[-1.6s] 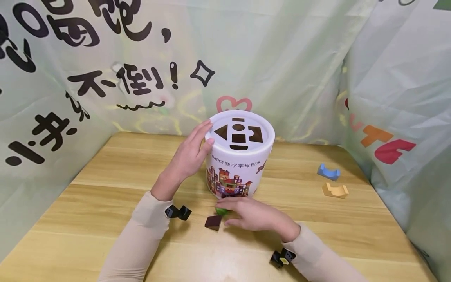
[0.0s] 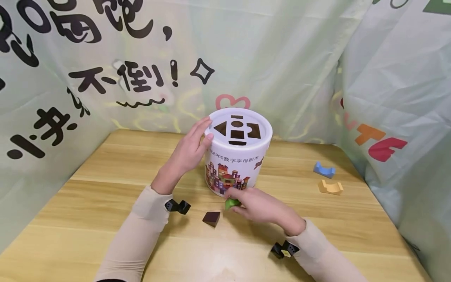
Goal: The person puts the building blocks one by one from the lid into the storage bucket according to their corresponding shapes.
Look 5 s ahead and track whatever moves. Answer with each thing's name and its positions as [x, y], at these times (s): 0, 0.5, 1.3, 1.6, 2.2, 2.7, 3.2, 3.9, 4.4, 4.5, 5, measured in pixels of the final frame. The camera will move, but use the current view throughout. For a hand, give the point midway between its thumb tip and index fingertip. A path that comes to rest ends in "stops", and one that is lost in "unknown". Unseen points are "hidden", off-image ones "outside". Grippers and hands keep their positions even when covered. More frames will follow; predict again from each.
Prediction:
green block: [232, 204] [240, 185] [247, 134] [245, 122] [237, 110] [236, 112] hidden hidden hidden hidden hidden
right hand: [231, 208] [241, 188] [251, 133] [249, 121] [240, 108] [239, 112] [243, 113] [240, 132] [236, 153] [236, 157] [226, 185]

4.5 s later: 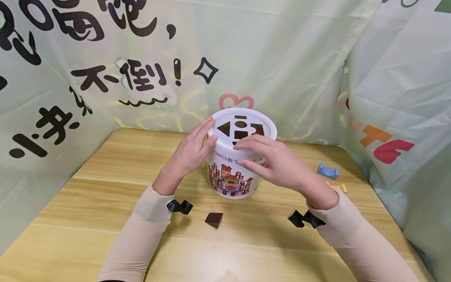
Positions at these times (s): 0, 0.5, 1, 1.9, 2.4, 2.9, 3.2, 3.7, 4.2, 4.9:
dark brown triangular block: [214, 219] [214, 219] [214, 219] [214, 219] [217, 222] [220, 218] [219, 219] [221, 220] [224, 206] [229, 158]
right hand: [241, 158] [231, 186] [222, 202] [215, 229] [213, 227] [219, 221] [220, 220] [222, 223] [225, 210] [234, 160]

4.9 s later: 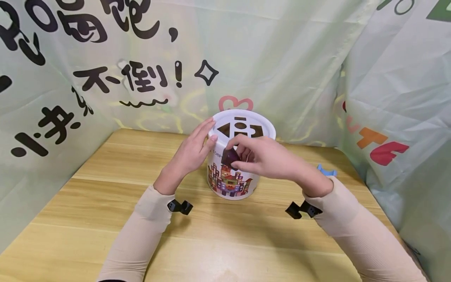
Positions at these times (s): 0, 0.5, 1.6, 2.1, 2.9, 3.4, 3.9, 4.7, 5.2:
dark brown triangular block: [230, 157] [230, 124] hidden hidden hidden hidden hidden hidden hidden
right hand: [234, 159] [233, 122] [233, 121] [255, 125] [289, 149] [312, 164] [324, 180] [337, 191] [340, 193]

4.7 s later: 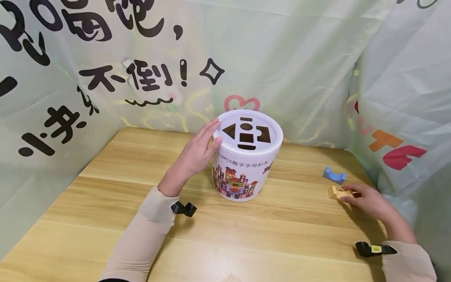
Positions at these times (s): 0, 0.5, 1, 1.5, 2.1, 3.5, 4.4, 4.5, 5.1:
yellow arch block: [341, 194] [340, 194] [334, 191] [329, 182] [318, 168] [273, 127] [265, 132] [264, 132] hidden
right hand: [346, 195] [349, 197] [346, 190] [339, 182] [330, 171] [281, 134] [267, 136] [267, 137] [285, 134]

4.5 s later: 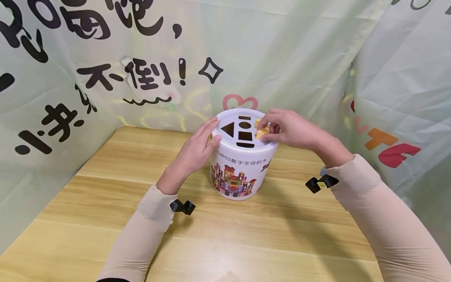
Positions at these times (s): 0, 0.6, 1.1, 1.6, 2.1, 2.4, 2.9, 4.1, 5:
blue arch block: [324, 172] [324, 172] [324, 172] [324, 172] [324, 172] [324, 172] [332, 175] [335, 178] [331, 177]
right hand: [265, 135] [283, 132] [309, 143] [331, 158] [347, 171] [348, 173] [348, 172] [341, 179] [339, 178]

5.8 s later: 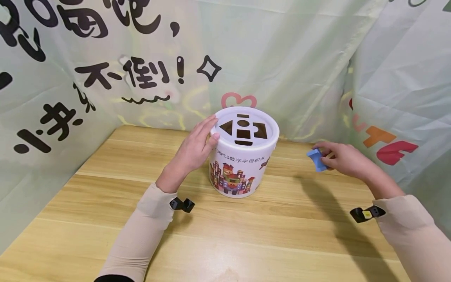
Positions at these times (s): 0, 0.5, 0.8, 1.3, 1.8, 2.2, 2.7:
blue arch block: [318, 160] [306, 144] [294, 133] [273, 124] [263, 127] [261, 130] hidden
right hand: [321, 154] [310, 138] [298, 125] [277, 116] [267, 120] [267, 121] [280, 119]

